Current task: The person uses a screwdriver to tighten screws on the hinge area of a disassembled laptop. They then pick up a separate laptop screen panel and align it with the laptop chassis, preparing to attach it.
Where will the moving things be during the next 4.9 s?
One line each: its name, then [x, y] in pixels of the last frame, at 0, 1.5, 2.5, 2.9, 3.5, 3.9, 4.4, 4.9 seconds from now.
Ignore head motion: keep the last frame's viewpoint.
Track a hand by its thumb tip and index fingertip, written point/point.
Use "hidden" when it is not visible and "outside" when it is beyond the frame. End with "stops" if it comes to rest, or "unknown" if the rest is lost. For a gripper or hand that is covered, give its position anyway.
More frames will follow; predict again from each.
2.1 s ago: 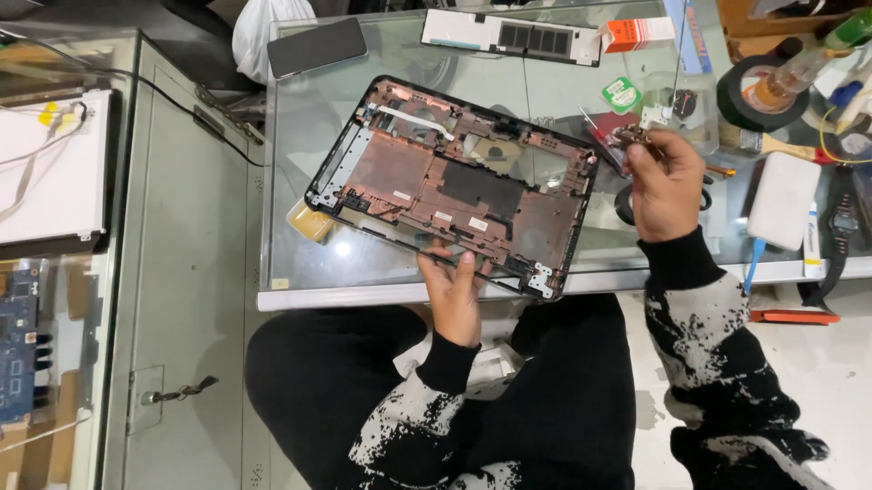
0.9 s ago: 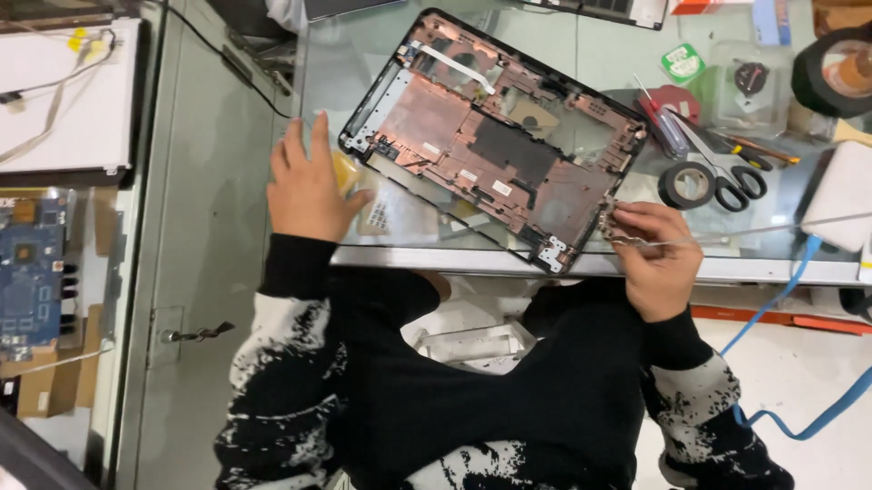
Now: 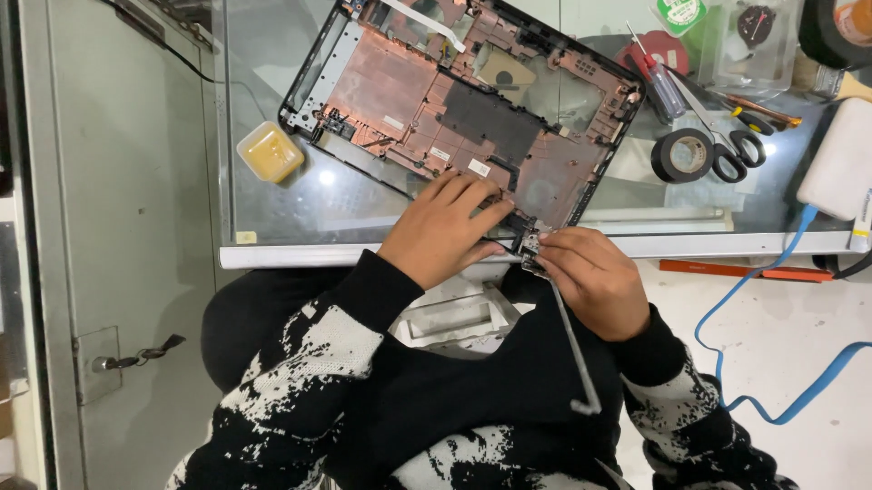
metal laptop hinge with long arm: [535, 253] [544, 242] [548, 241] [554, 240] stops
left hand: [500, 248]/[508, 204] [511, 244]/[515, 200] [536, 262]/[548, 230] [537, 260]/[555, 230] [531, 267]/[549, 240] [533, 266]/[550, 242] [535, 272]/[547, 244] [534, 273]/[550, 244]
right hand: [535, 253]/[534, 250] [544, 266]/[548, 261] [577, 268]/[586, 250] [631, 225]/[637, 205] [763, 123]/[768, 114] [719, 105]/[721, 95] [743, 83]/[746, 66] [751, 92]/[751, 75]

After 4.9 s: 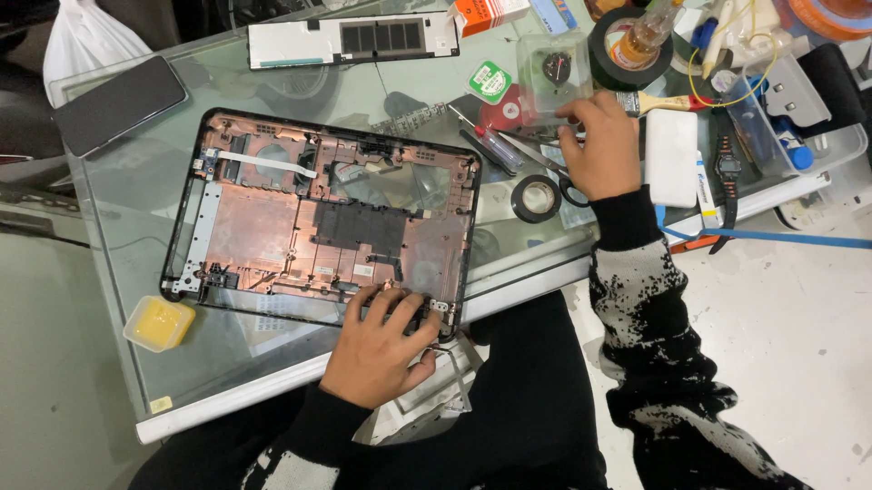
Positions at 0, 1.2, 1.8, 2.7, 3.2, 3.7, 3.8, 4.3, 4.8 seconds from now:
right hand: [565, 130]/[558, 117] [552, 138]/[547, 133] [538, 135]/[540, 132] [561, 110]/[562, 111] [441, 298]/[440, 287] [430, 302]/[428, 290] stops

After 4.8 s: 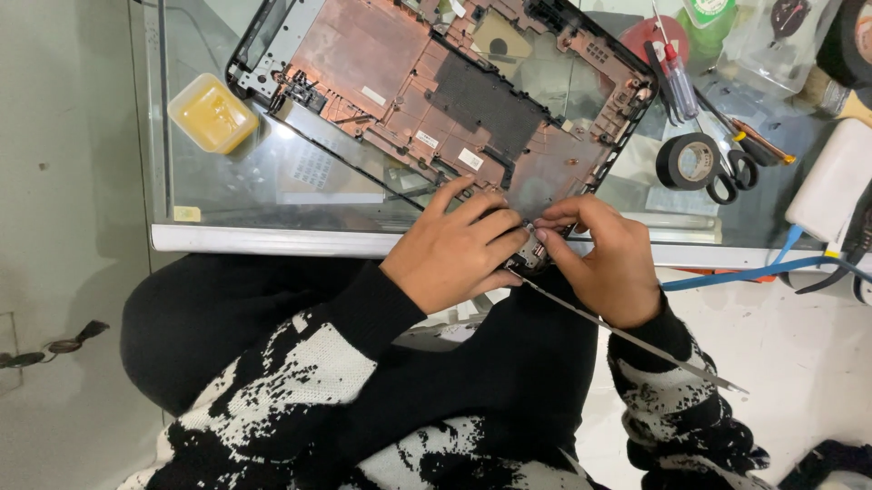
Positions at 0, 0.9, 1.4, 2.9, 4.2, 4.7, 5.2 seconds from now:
laptop bottom chassis with copper lining: [446, 84] [464, 77] [455, 79] [445, 86] [464, 110] stops
screwdriver with clear handle and red collar: [676, 72] [672, 64] [730, 62] [678, 164] [572, 234] [565, 228] [557, 228]
right hand: [538, 232]/[545, 217] [675, 88]/[691, 80] [741, 82]/[743, 78] [678, 170]/[689, 150] [583, 247]/[574, 235] [590, 233]/[605, 221] [587, 225]/[600, 234]

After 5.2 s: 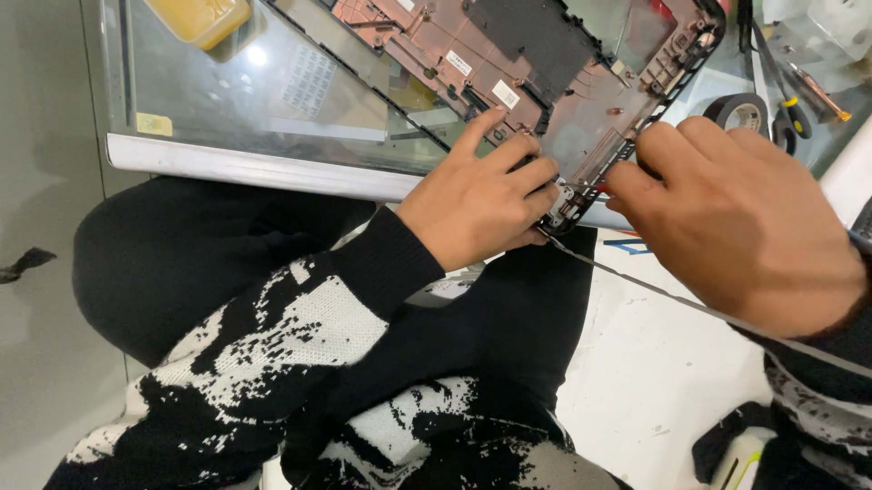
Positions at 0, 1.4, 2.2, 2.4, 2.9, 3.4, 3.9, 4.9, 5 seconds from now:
screwdriver with clear handle and red collar: [604, 189] [596, 186] hidden hidden hidden [590, 195] [586, 192] [582, 189] [589, 188]
right hand: [639, 188]/[654, 199] [640, 193]/[648, 197] [622, 160]/[654, 204] [626, 222]/[638, 198] [628, 209]/[623, 175] [612, 214]/[632, 194] [614, 188]/[639, 199] [594, 199]/[633, 206] [593, 197]/[629, 201]

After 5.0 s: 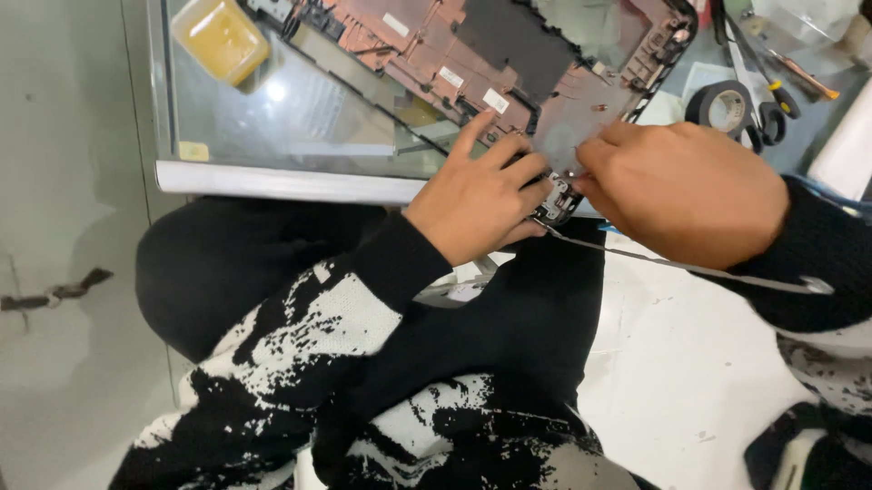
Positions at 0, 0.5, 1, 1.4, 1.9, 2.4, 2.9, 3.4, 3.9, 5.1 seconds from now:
laptop bottom chassis with copper lining: [493, 45] [467, 7] [461, 9] [457, 7] [514, 20] [514, 20] [509, 37] [515, 51] [525, 35] [525, 35]
metal laptop hinge with long arm: [557, 199] [526, 207] [495, 216] [488, 219] [565, 199] [565, 199] [567, 198] [570, 193] stops
screwdriver with clear handle and red collar: [575, 176] hidden hidden hidden [711, 174] [628, 176] [687, 170] [670, 173] [657, 178] [640, 165]
left hand: [540, 229]/[540, 188] [542, 234]/[552, 194] [530, 225]/[542, 193] [523, 225]/[540, 185] [592, 205]/[597, 144] [562, 170]/[563, 165] [543, 187]/[552, 183] [563, 181]/[568, 173] [554, 141]/[561, 108] [555, 151]/[558, 141]
right hand: [578, 183]/[614, 185] [608, 194]/[592, 186] [572, 168]/[567, 150] [587, 178]/[581, 162] [697, 192]/[711, 171] [618, 188]/[632, 181] [675, 177]/[702, 166] [663, 179]/[684, 164] [654, 184]/[679, 170] [637, 169]/[661, 159]

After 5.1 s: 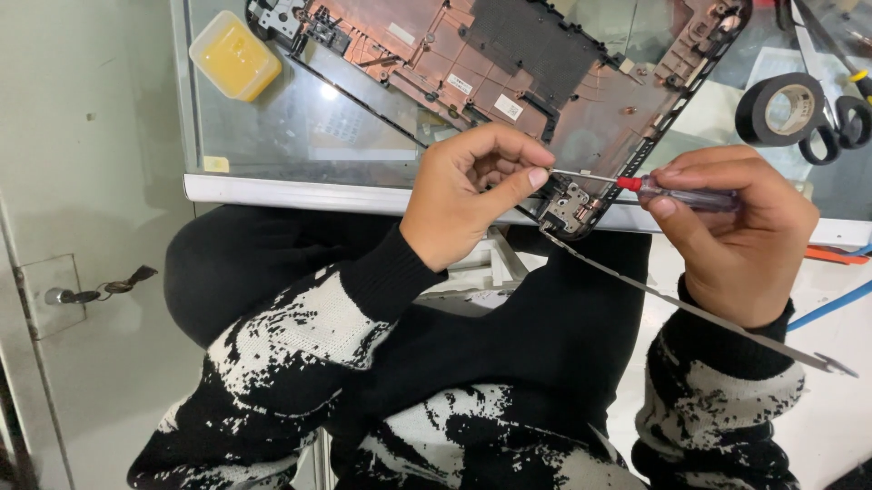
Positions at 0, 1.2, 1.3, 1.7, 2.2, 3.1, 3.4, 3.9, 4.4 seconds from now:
laptop bottom chassis with copper lining: [511, 48] [502, 52] [499, 53] [497, 49] [496, 48] [489, 39] [503, 28] stops
metal laptop hinge with long arm: [567, 211] [561, 212] [560, 210] [558, 208] [560, 210] [561, 218] [579, 224] [579, 216] [571, 230]
screwdriver with clear handle and red collar: [649, 186] [649, 213] [639, 215] [627, 211] [607, 214] [590, 216] [614, 221] [605, 213] [603, 212]
left hand: [544, 174]/[547, 164] [539, 220]/[557, 194] [531, 217]/[551, 194] [525, 207]/[538, 207] [523, 209]/[543, 207] [569, 220]/[570, 203] [583, 216]/[571, 213] [581, 222]/[567, 213] [571, 226]/[588, 202]
right hand: [646, 191]/[673, 181] [656, 228]/[675, 198] [642, 231]/[655, 205] [638, 232]/[641, 199] [620, 238]/[615, 206] [566, 237]/[642, 229] [606, 235]/[612, 207] [570, 241]/[654, 212] [602, 232]/[673, 223]

